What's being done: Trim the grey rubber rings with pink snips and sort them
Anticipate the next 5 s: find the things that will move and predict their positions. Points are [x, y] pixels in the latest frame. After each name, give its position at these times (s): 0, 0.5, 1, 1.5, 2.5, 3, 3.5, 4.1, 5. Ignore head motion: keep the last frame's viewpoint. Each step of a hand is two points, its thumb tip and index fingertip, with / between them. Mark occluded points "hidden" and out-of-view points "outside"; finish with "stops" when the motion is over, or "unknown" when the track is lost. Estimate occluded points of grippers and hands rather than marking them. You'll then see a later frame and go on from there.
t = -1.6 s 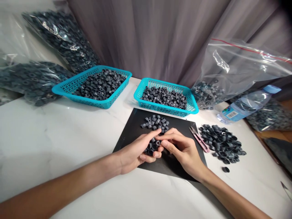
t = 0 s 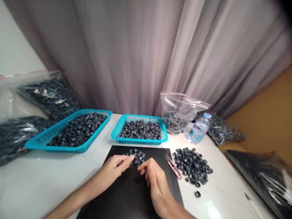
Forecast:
small cluster of grey rubber rings: [136, 157] [136, 157] [136, 157] [136, 157] [137, 167] [137, 171] [135, 172] [135, 176] [135, 176]
grey rubber ring: hidden hidden hidden hidden hidden hidden [142, 168] [142, 167] [149, 161]
left hand: [138, 154]/[126, 168] [192, 96]/[187, 96] [184, 110]/[184, 106] [181, 98]/[180, 101] [141, 176]/[143, 157] [142, 190]/[144, 159] [142, 181]/[144, 159] [141, 173]/[142, 166] [139, 168]/[141, 163]
right hand: [152, 163]/[140, 172] [154, 155]/[140, 164] [150, 157]/[138, 165] [153, 158]/[148, 160] [144, 171]/[141, 162] [147, 168]/[143, 164] [145, 170]/[144, 170] [145, 169]/[145, 168] [152, 163]/[151, 162]

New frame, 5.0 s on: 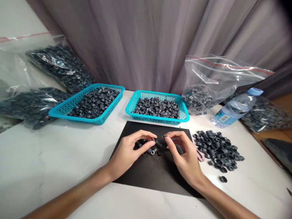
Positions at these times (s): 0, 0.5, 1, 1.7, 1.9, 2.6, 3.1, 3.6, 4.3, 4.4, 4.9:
grey rubber ring: [164, 137] [162, 141] [162, 143] [157, 142] [158, 143] [158, 144] [159, 141] [159, 145] [159, 139] [162, 138] [216, 58]
left hand: [154, 143]/[156, 139] [155, 144]/[159, 138] [154, 142]/[155, 134] [156, 145]/[158, 140] [156, 146]/[159, 140] [155, 144]/[155, 143] [156, 146]/[158, 143] [156, 144]/[159, 149] [155, 149]/[158, 146] [158, 155]/[160, 148] [153, 152]/[161, 156]
right hand: [168, 140]/[167, 139] [165, 146]/[161, 139] [164, 148]/[162, 142] [160, 147]/[161, 138] [160, 148]/[160, 138] [161, 149]/[156, 142] [160, 146]/[159, 143] [159, 150]/[158, 142] [162, 146]/[156, 139] [167, 139]/[161, 131] [219, 58]/[218, 62]

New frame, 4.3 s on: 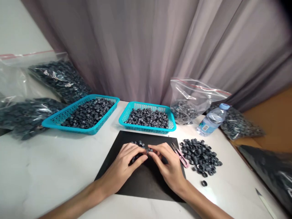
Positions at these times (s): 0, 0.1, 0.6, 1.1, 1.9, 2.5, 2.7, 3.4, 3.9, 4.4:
grey rubber ring: [150, 150] [152, 148] [194, 82] hidden hidden hidden hidden hidden hidden hidden
left hand: [146, 159]/[149, 156] [149, 165]/[151, 159] [144, 163]/[152, 166] [144, 166]/[152, 165] [143, 155]/[145, 152] [146, 157]/[145, 149] [146, 158]/[147, 149] [146, 158]/[146, 153] [146, 156]/[144, 156] [146, 157]/[143, 154]
right hand: [152, 156]/[147, 150] [156, 149]/[150, 142] [195, 82]/[196, 85] [192, 90]/[193, 91] [151, 157]/[148, 150] [153, 158]/[154, 151] [152, 160]/[151, 156] [151, 159]/[147, 157] [153, 158]/[150, 159] [150, 164]/[149, 157]

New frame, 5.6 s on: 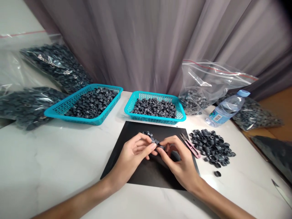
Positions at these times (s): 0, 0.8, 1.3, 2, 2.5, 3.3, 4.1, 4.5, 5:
left hand: [157, 144]/[152, 144] [158, 145]/[155, 143] [158, 147]/[154, 142] [155, 148]/[149, 147] [153, 147]/[147, 146] [151, 148]/[154, 146] [158, 172]/[155, 165] [156, 155]/[158, 157] [152, 151]/[151, 148]
right hand: [161, 149]/[161, 145] [162, 148]/[159, 145] [163, 147]/[162, 142] [162, 148]/[160, 144] [161, 147]/[159, 143] [158, 147]/[155, 143] [161, 141]/[160, 139] [158, 147]/[156, 147] [175, 128]/[173, 124]

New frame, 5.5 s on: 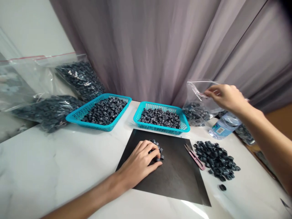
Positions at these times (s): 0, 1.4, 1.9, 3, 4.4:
left hand: [161, 162]/[159, 160] [162, 157]/[164, 149] [160, 155]/[162, 150] [161, 152]/[158, 146] [161, 151]/[157, 145]
right hand: [204, 92]/[207, 93] [164, 157]/[163, 160] [166, 154]/[164, 154] [166, 153]/[164, 149] [167, 150]/[163, 149]

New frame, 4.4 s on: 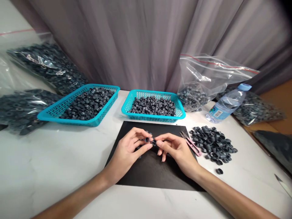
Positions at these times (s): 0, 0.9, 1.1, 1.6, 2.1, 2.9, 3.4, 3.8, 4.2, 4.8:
left hand: [152, 145]/[147, 138] [152, 147]/[151, 141] [152, 146]/[150, 139] [135, 131]/[140, 137] [145, 152]/[135, 156] [153, 151]/[150, 153] [153, 152]/[153, 145] [150, 152]/[152, 145] [151, 150]/[152, 144] [154, 161]/[160, 155]
right hand: [158, 143]/[155, 142] [156, 147]/[153, 142] [156, 146]/[153, 144] [161, 140]/[162, 140] [159, 144]/[157, 143] [159, 144]/[157, 146] [164, 139]/[162, 140] [162, 145]/[161, 144] [160, 149]/[157, 146] [158, 161]/[151, 149]

